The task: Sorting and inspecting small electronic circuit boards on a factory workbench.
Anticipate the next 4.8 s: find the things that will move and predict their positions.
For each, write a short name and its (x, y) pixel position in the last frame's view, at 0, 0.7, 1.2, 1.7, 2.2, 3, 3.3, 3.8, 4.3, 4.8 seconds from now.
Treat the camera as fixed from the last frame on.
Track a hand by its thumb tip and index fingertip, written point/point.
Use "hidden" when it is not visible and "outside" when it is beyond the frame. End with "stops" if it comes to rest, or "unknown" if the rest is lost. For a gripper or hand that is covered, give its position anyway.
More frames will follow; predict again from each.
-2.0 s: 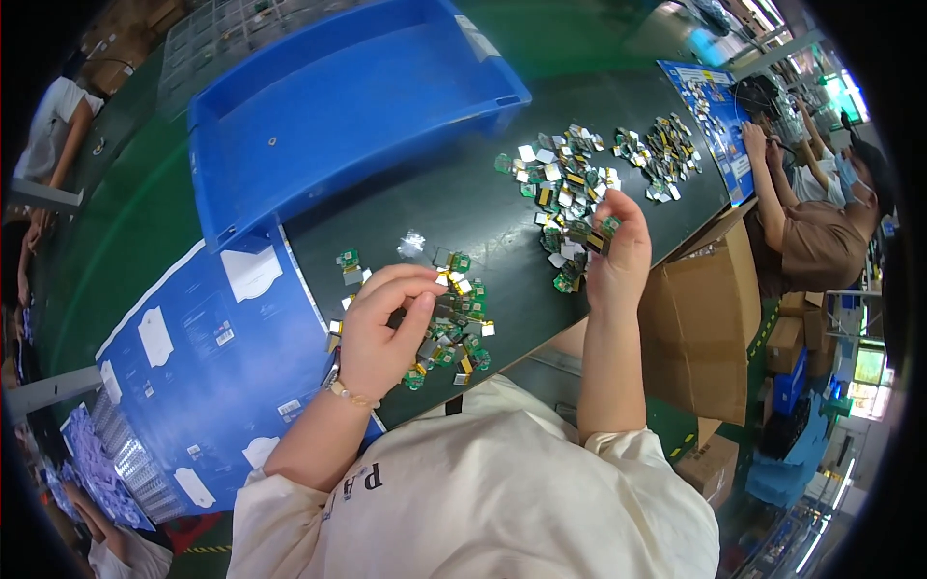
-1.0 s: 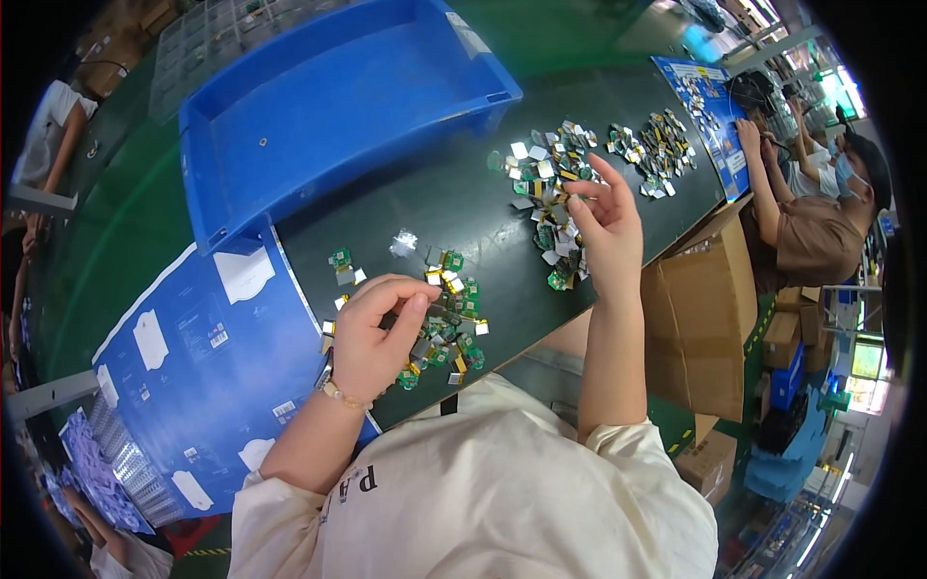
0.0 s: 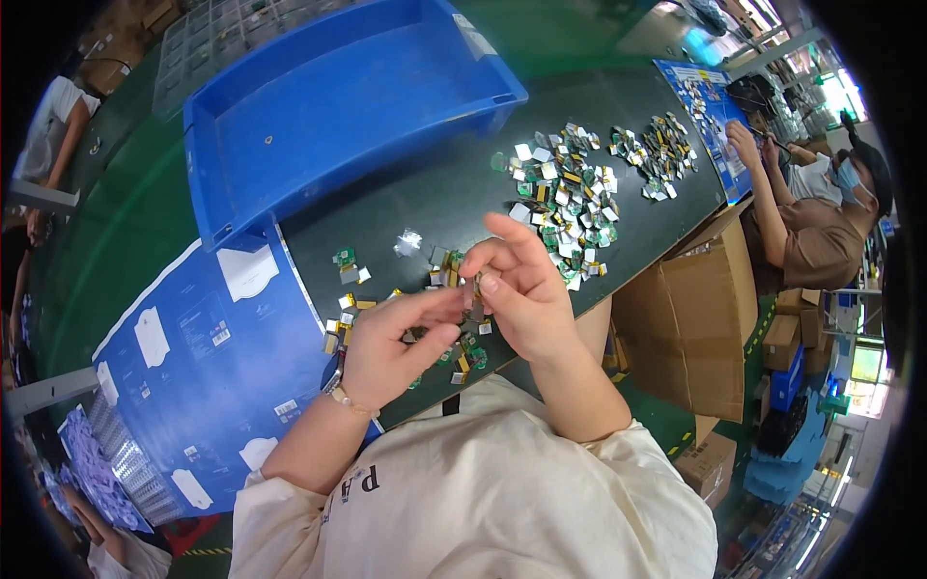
small green circuit board with battery: (475, 295) (457, 296) (459, 306) (458, 307) (446, 298) (444, 295) (423, 279) (429, 280) (455, 300) (463, 309)
left hand: (445, 327)/(455, 292) (429, 303)/(440, 292) (446, 328)/(448, 295) (445, 322)/(452, 300) (427, 301)/(435, 282) (424, 301)/(432, 289) (409, 283)/(414, 271) (412, 290)/(417, 275) (427, 302)/(429, 295) (443, 314)/(449, 300)
right hand: (488, 282)/(488, 212) (472, 286)/(455, 248) (465, 297)/(447, 268) (466, 296)/(450, 269) (454, 306)/(449, 283) (445, 314)/(453, 296) (495, 258)/(504, 262) (451, 198)/(436, 186) (462, 291)/(458, 284) (465, 319)/(472, 305)

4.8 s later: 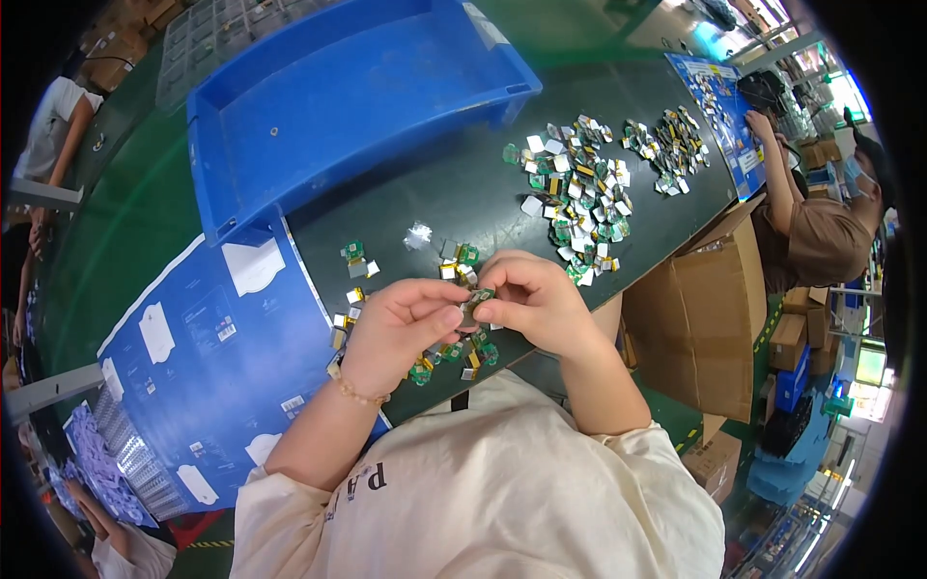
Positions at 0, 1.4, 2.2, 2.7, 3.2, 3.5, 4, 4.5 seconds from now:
small green circuit board with battery: (474, 304) (453, 289) (451, 287) (452, 286) (449, 295) stops
left hand: (453, 309)/(459, 295) (422, 282)/(444, 275) (419, 277)/(443, 274) (427, 284)/(445, 285) (425, 287)/(432, 270) (420, 286)/(433, 276) (410, 282)/(441, 272) (417, 284)/(444, 279)
right hand: (475, 315)/(482, 300) (459, 295)/(479, 291) (454, 294)/(477, 290) (457, 293)/(482, 288) (446, 308)/(457, 275) (444, 305)/(455, 275) (443, 297)/(446, 278) (446, 305)/(448, 281)

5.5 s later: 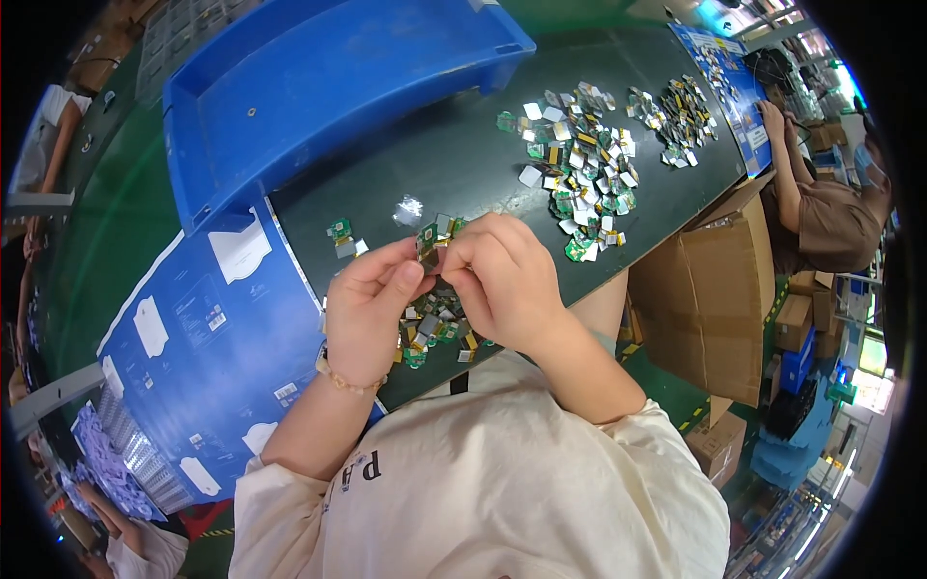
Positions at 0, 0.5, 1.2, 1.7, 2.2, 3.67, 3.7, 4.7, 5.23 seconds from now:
small green circuit board with battery: (429, 249) (346, 232) (336, 234) (336, 234) hidden hidden hidden hidden hidden
pile of small green circuit boards: (439, 311) (439, 311) (439, 311) (436, 300) (416, 304) (391, 321) (388, 323) (409, 309) (421, 313)
left hand: (412, 264)/(423, 237) (332, 242)/(352, 228) (438, 294)/(449, 282) (412, 265)/(410, 254) (390, 247)/(355, 194) (414, 357)/(371, 264) (413, 352)/(372, 262) (431, 364)/(408, 255) (437, 363)/(422, 267)
right hand: (451, 266)/(457, 259) (427, 206)/(432, 197) (474, 236)/(476, 215) (472, 269)/(474, 244) (440, 356)/(409, 275) (422, 338)/(382, 271) (424, 336)/(383, 272) (450, 346)/(424, 278) (503, 258)/(504, 225)

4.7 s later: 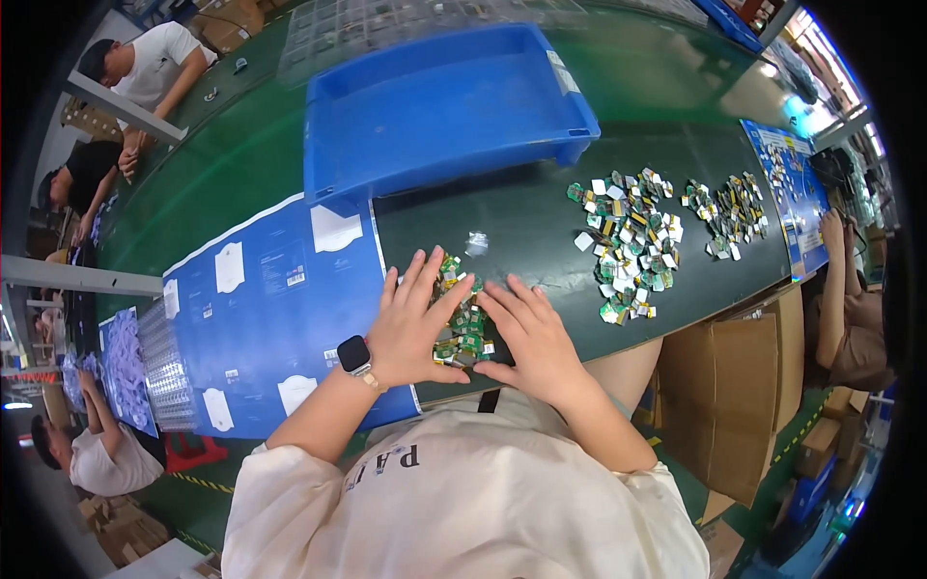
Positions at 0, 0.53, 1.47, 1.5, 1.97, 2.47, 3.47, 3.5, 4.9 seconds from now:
pile of small green circuit boards: (461, 321) (468, 326) (472, 326) (473, 322) (455, 321) (455, 321) (455, 321) (455, 321) (425, 312)
clear plastic blister tray: (167, 368) (167, 368) (167, 368) (167, 368) (167, 368) (177, 375) (223, 304) (224, 303) (209, 299)
left hand: (463, 377)/(472, 279) (469, 373)/(481, 290) (479, 352)/(487, 318) (480, 350)/(487, 316) (299, 338)/(289, 320) (211, 370)/(203, 355) (289, 333)/(263, 306) (287, 333)/(261, 306) (430, 304)/(426, 284)
right hand: (484, 366)/(480, 301) (547, 302)/(554, 275) (610, 247)/(610, 231) (611, 246)/(610, 230) (620, 246)/(618, 229) (617, 243)/(613, 229) (613, 250)/(609, 236) (613, 250)/(610, 236) (513, 334)/(506, 314)

